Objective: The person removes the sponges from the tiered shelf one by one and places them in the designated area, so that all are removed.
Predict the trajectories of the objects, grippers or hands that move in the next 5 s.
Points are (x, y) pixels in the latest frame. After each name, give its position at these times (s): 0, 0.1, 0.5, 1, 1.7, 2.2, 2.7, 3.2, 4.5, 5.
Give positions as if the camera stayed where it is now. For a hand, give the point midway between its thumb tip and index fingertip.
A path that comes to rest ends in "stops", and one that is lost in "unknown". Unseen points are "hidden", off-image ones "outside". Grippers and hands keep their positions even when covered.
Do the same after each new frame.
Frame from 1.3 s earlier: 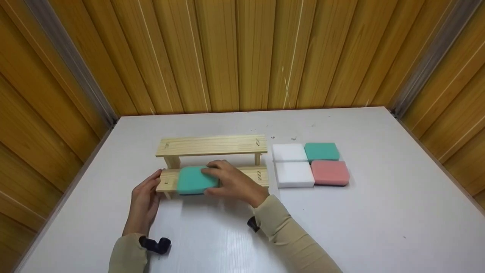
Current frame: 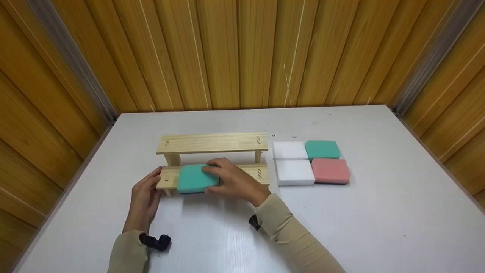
teal sponge with dark underside: (198, 179) (198, 179) (199, 179) (204, 178) (212, 179) (219, 181) (227, 183) (236, 183) (267, 185) (278, 187)
right hand: (208, 182) (208, 182) (210, 182) (214, 182) (222, 182) (229, 184) (237, 185) (246, 186) (276, 188) (287, 190)

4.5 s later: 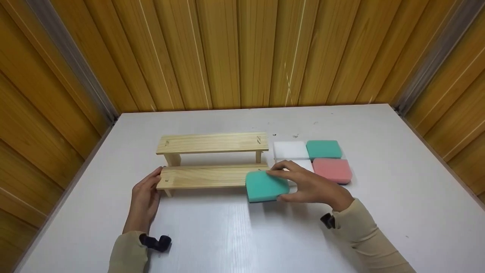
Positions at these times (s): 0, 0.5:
teal sponge with dark underside: (268, 186) (279, 187)
right hand: (277, 189) (287, 191)

